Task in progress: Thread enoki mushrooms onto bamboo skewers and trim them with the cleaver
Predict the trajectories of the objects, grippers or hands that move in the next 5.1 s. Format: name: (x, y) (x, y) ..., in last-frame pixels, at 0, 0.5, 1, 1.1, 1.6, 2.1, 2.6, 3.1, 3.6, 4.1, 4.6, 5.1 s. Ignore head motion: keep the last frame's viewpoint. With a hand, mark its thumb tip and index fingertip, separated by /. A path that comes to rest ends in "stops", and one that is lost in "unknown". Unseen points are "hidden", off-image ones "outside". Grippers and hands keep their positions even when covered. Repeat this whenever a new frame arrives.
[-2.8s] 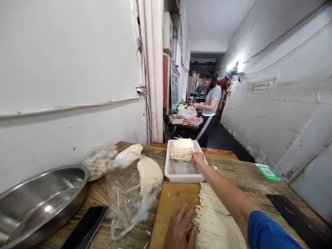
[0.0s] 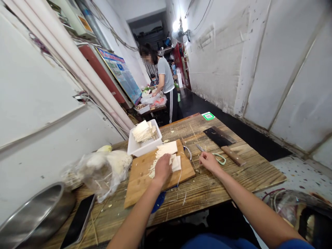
flat enoki mushroom bunch: (164, 164) (155, 158) (121, 153) (118, 155) (151, 186) (165, 197) (153, 201) (157, 205) (158, 206) (158, 205) stops
pair of bamboo skewers: (197, 142) (192, 146) (184, 156) (182, 154) (164, 169) (176, 173) (189, 178) (194, 189) (194, 193) (194, 191) (193, 193) (193, 195)
left hand: (171, 161)/(172, 155) (156, 151)/(157, 150) (109, 147)/(113, 146) (103, 150)/(109, 147) (143, 173)/(150, 169) (160, 179)/(165, 176) (149, 186)/(154, 184) (156, 195)/(155, 188) (156, 196)/(155, 190) (160, 195)/(158, 190) (161, 197)/(159, 193) (164, 199)/(163, 195)
right hand: (200, 157)/(201, 161) (197, 155)/(193, 153) (188, 160)/(186, 158) (186, 162)/(182, 159) (175, 174)/(163, 171) (165, 183)/(162, 177) (194, 182)/(173, 176) (195, 192)/(177, 186) (199, 194)/(179, 190) (203, 194)/(182, 189) (207, 198)/(182, 191) (205, 200)/(182, 193)

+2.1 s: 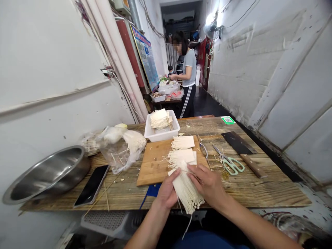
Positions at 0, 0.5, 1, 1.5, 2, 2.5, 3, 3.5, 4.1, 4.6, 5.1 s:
flat enoki mushroom bunch: (186, 187) (177, 188) (184, 193) (184, 195) (185, 193) (184, 191) (183, 190) (183, 189) (187, 192) (194, 191) (196, 191)
pair of bamboo skewers: (207, 168) (222, 176) (226, 188) (229, 191) (226, 190) (224, 192) (225, 193) (227, 196) (228, 197) (233, 196) (232, 194)
left hand: (182, 169)/(186, 167) (177, 173)/(179, 172) (188, 183)/(183, 176) (187, 184)/(183, 178) (191, 184)/(185, 178) (192, 187)/(188, 182) (193, 189)/(191, 185) (196, 191)/(194, 188) (201, 198)/(197, 192) (207, 197)/(204, 192) (204, 190)/(207, 185)
right hand: (190, 174)/(186, 167) (225, 181)/(206, 169) (226, 191)/(208, 181) (233, 194)/(213, 184) (235, 195)/(214, 185) (237, 200)/(214, 186) (237, 201)/(214, 188) (240, 203)/(216, 189) (236, 201)/(215, 192) (240, 200)/(218, 190) (240, 195)/(219, 187)

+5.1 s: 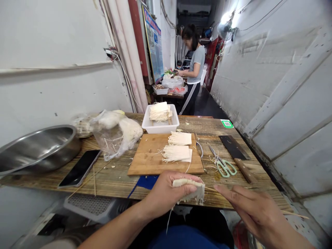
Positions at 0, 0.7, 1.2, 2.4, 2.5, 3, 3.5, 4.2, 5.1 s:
flat enoki mushroom bunch: (189, 187) (194, 192) (199, 196) (204, 204) (204, 206) (208, 211) (206, 211) (205, 212) (206, 223)
pair of bamboo skewers: (226, 195) (229, 198) (229, 198) (236, 202) (236, 202) (237, 202) (238, 207) (237, 206) hidden
left hand: (198, 187)/(202, 183) (204, 195)/(206, 191) (207, 201)/(209, 179) (205, 198)/(208, 207) (206, 198)/(207, 209) (212, 203)/(218, 203) (206, 208)/(215, 202) (207, 207)/(215, 204) (211, 212)/(221, 206)
right hand: (233, 197)/(214, 186) (235, 203)/(215, 191) (234, 202)/(211, 189) (242, 206)/(218, 191) (241, 206)/(217, 192) (236, 205)/(217, 196) (239, 217)/(218, 197) (239, 215)/(215, 197) (234, 206)/(211, 204)

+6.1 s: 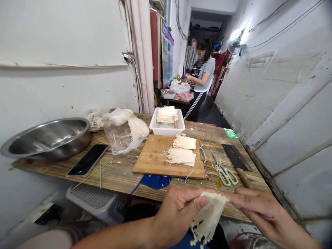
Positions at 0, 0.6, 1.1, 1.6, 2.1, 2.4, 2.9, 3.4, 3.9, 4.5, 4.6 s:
flat enoki mushroom bunch: (209, 213) (211, 209) (205, 198) (203, 187) (200, 183) (199, 183) (197, 149) (186, 153) (191, 172) (179, 229) outside
pair of bamboo skewers: hidden (238, 197) (233, 198) (230, 192) (222, 188) (217, 186) (210, 157) (192, 160) (209, 167) (199, 209) (194, 239)
left hand: (212, 201)/(224, 195) (210, 194)/(218, 187) (210, 193)/(209, 190) (208, 190)/(204, 182) (206, 186)/(203, 180) (206, 185)/(202, 180) (188, 152)/(185, 143) (187, 158)/(178, 146) (197, 171)/(206, 154) (185, 219)/(192, 209) (175, 241)/(182, 229)
right hand: (239, 205)/(217, 193) (230, 200)/(215, 189) (235, 203)/(217, 197) (230, 197)/(219, 200) (226, 192)/(212, 193) (223, 193)/(211, 195) (212, 160)/(203, 158) (196, 165)/(189, 160) (209, 169)/(201, 173) (196, 212)/(193, 220) (188, 232)/(182, 240)

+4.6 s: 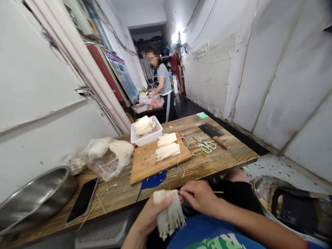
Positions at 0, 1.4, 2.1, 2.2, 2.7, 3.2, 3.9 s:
flat enoki mushroom bunch: (169, 210) (165, 146) (169, 146) (169, 146) (166, 147) (166, 146) (164, 145)
pair of bamboo skewers: (188, 193) (176, 139) (175, 139) (174, 139) (171, 136) stops
left hand: (173, 200)/(178, 193) (171, 143)/(171, 141) (172, 145)/(170, 145) (170, 144)/(169, 144) (167, 138)/(169, 137) (168, 139)/(172, 139) (169, 140)/(171, 140)
right hand: (182, 191)/(181, 199) (180, 141)/(177, 143) (180, 141)/(176, 141) (178, 141)/(176, 141) (172, 139)/(170, 142) stops

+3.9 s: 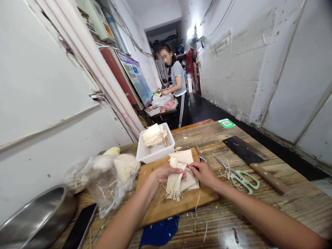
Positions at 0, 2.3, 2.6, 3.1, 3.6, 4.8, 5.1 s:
flat enoki mushroom bunch: (175, 178) (183, 177) (181, 177) (181, 178) (184, 180) (176, 179) (174, 174)
pair of bamboo skewers: (187, 165) (288, 196) (278, 185) (278, 185) hidden hidden hidden
flat enoki mushroom stack: (189, 182) (189, 182) (189, 182) (189, 182) (189, 182) (177, 185) (175, 181)
left hand: (184, 172)/(186, 169) (194, 174)/(190, 174) (189, 172)/(188, 170) (185, 171)/(187, 167) (185, 171)/(188, 171) (158, 197)/(156, 184) (159, 197)/(156, 184)
right hand: (189, 167)/(186, 170) (251, 175)/(247, 176) (249, 169)/(245, 170) (246, 170)/(243, 170) (201, 179)/(197, 168) (188, 184)/(184, 174) (188, 179)/(183, 170)

